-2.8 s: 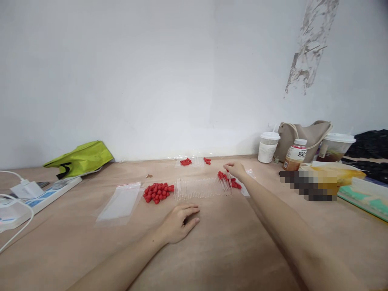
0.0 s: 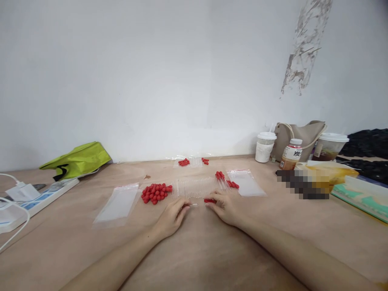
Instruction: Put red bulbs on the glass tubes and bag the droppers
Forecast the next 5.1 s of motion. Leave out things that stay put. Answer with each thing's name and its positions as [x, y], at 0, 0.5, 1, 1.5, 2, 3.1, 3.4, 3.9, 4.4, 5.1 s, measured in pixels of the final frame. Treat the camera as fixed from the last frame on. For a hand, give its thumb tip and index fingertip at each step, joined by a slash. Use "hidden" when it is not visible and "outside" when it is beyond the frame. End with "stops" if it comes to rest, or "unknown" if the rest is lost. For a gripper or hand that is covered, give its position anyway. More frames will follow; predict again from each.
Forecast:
red rubber bulb: [210, 200] [208, 210] [209, 210] [209, 213] [210, 208] [212, 208] [212, 200] [235, 170] [229, 171] [227, 177]
clear glass tube: [189, 205] [194, 211] [196, 211] [196, 213] [197, 210] [198, 211] [198, 208] [235, 186] [230, 185] [232, 188]
left hand: [188, 208]/[193, 207] [193, 212]/[197, 210] [194, 214]/[200, 214] [195, 216]/[202, 215] [195, 213]/[199, 211] [191, 211]/[193, 214] [193, 213]/[194, 216] [195, 216]/[199, 212] stops
right hand: [208, 203]/[204, 200] [207, 213]/[203, 211] [207, 212]/[205, 213] [205, 216]/[205, 216] [206, 212]/[208, 212] [210, 213]/[208, 209] [211, 203]/[208, 197] [230, 170]/[232, 171] [225, 170]/[226, 174] [237, 185]/[237, 185]

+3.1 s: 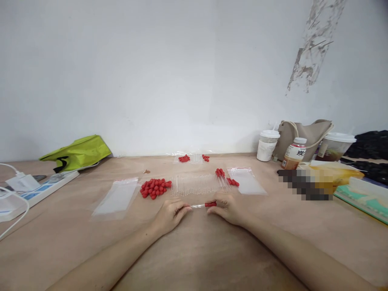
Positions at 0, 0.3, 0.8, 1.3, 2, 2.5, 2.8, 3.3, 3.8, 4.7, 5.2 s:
red rubber bulb: [211, 205] [211, 196] [236, 168] [230, 168] [228, 175] stops
clear glass tube: [196, 207] [197, 204] [235, 184] [230, 182] [232, 185] hidden hidden hidden hidden hidden hidden
red rubber bulb: hidden hidden hidden hidden [239, 180] [237, 175] [233, 178] [212, 198] [205, 206] [206, 211] [207, 213]
clear glass tube: hidden hidden hidden hidden hidden hidden [179, 185] [184, 187] [189, 207] [193, 211] [193, 212]
left hand: [190, 207]/[192, 210] [192, 209]/[193, 212] [193, 212]/[198, 209] [193, 213]/[198, 210] [192, 212]/[196, 211] [176, 179]/[173, 181] [180, 178]/[175, 178] [184, 181]/[183, 183] [186, 209]/[191, 207] [191, 214]/[198, 210] [192, 215]/[199, 211]
right hand: [209, 210]/[207, 205] [210, 199]/[207, 194] [231, 167]/[233, 168] [225, 168]/[227, 172] [237, 183]/[237, 183] [239, 178]/[240, 175] [231, 180]/[228, 176] [213, 202]/[212, 201] [206, 208]/[199, 205] [204, 213]/[199, 213] [204, 216]/[203, 217]

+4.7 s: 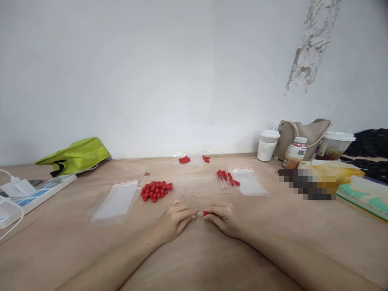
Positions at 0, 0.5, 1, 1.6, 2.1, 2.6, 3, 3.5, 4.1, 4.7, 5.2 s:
red rubber bulb: [209, 213] [210, 216] [209, 218] [213, 212] [213, 214] [214, 202] [236, 160] [232, 171] [228, 175] hidden hidden
clear glass tube: [196, 213] [196, 215] [196, 218] [198, 212] [198, 215] [199, 211] [239, 175] [231, 183] [233, 187] hidden hidden
red rubber bulb: hidden hidden hidden hidden hidden hidden hidden hidden [238, 184] [230, 187] [218, 208]
left hand: [194, 217]/[201, 213] [195, 218]/[202, 214] [198, 220]/[204, 218] [192, 216]/[195, 215] [194, 217]/[195, 220] [196, 221]/[196, 219] [193, 217]/[197, 212] [193, 216]/[196, 216] [190, 211]/[184, 219] [177, 181]/[177, 180] unknown
right hand: [207, 216]/[202, 215] [207, 219]/[206, 220] [204, 220]/[204, 222] [209, 217]/[209, 212] [207, 218]/[211, 218] [210, 208]/[208, 203] [233, 164]/[232, 161] [228, 172]/[229, 169] [238, 183]/[242, 188] [236, 190]/[238, 193] [226, 211]/[227, 213]

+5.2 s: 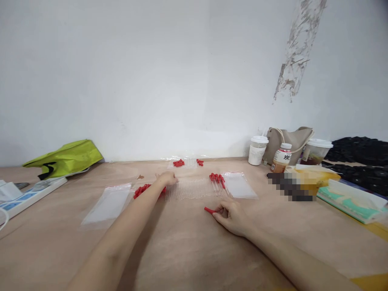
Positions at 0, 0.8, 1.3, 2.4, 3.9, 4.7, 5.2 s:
red rubber bulb: [209, 210] [209, 211] [209, 211] [208, 216] [200, 212] [206, 210] [204, 214]
clear glass tube: hidden [173, 199] [168, 202] [174, 207] [188, 213] stops
right hand: [216, 213]/[217, 215] [215, 213]/[217, 216] [216, 213]/[217, 216] [209, 218]/[208, 218] [200, 213]/[197, 215] [201, 214]/[201, 213] [199, 216]/[200, 218]

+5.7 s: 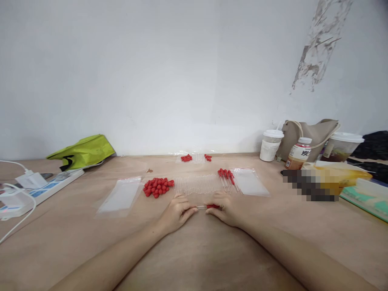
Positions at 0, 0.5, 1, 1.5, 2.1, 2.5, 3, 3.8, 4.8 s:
red rubber bulb: [213, 206] [213, 205] [213, 202] [241, 162] [238, 171] [234, 172] stops
clear glass tube: [199, 207] [198, 207] [198, 204] [233, 179] [237, 183] hidden hidden hidden hidden
red rubber bulb: hidden hidden hidden hidden hidden hidden hidden [236, 181] [218, 210]
left hand: [197, 208]/[199, 210] [196, 208]/[199, 210] [196, 206]/[198, 208] [187, 202]/[190, 198] [187, 202]/[189, 202] [187, 202]/[189, 202] [187, 203]/[189, 203] [187, 203]/[190, 204] [173, 185]/[174, 182]
right hand: [206, 211]/[205, 209] [209, 206]/[209, 207] [209, 208]/[208, 202] [234, 165]/[236, 161] [234, 171]/[235, 169] [231, 178]/[240, 182] [235, 178]/[241, 184] [236, 184]/[230, 178] [216, 213]/[211, 206]

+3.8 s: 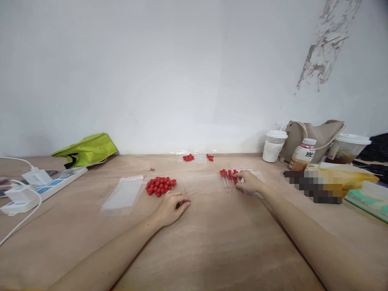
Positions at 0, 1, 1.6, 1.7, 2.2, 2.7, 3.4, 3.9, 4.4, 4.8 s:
red rubber bulb: [238, 181] [220, 210] [219, 210] [219, 211] [219, 204] [207, 205] [209, 208] [209, 210] [210, 209] [215, 212]
clear glass tube: hidden hidden [186, 185] [186, 184] [186, 180] [190, 205] [196, 209] [196, 210] [196, 209] [200, 211]
left hand: [189, 202]/[192, 204] [175, 184]/[176, 181] [187, 181]/[184, 179] [187, 181]/[184, 179] [187, 177]/[185, 181] [187, 206]/[190, 208] [194, 210]/[198, 210] [195, 212]/[199, 212] [195, 210]/[197, 208] [194, 212]/[195, 213]
right hand: [238, 184]/[232, 179] [218, 213]/[213, 206] [219, 213]/[214, 205] [219, 213]/[214, 205] [219, 207]/[215, 204] [208, 208]/[204, 208] [206, 211]/[203, 211] [206, 213]/[204, 215] [207, 211]/[207, 211] [210, 216]/[212, 217]

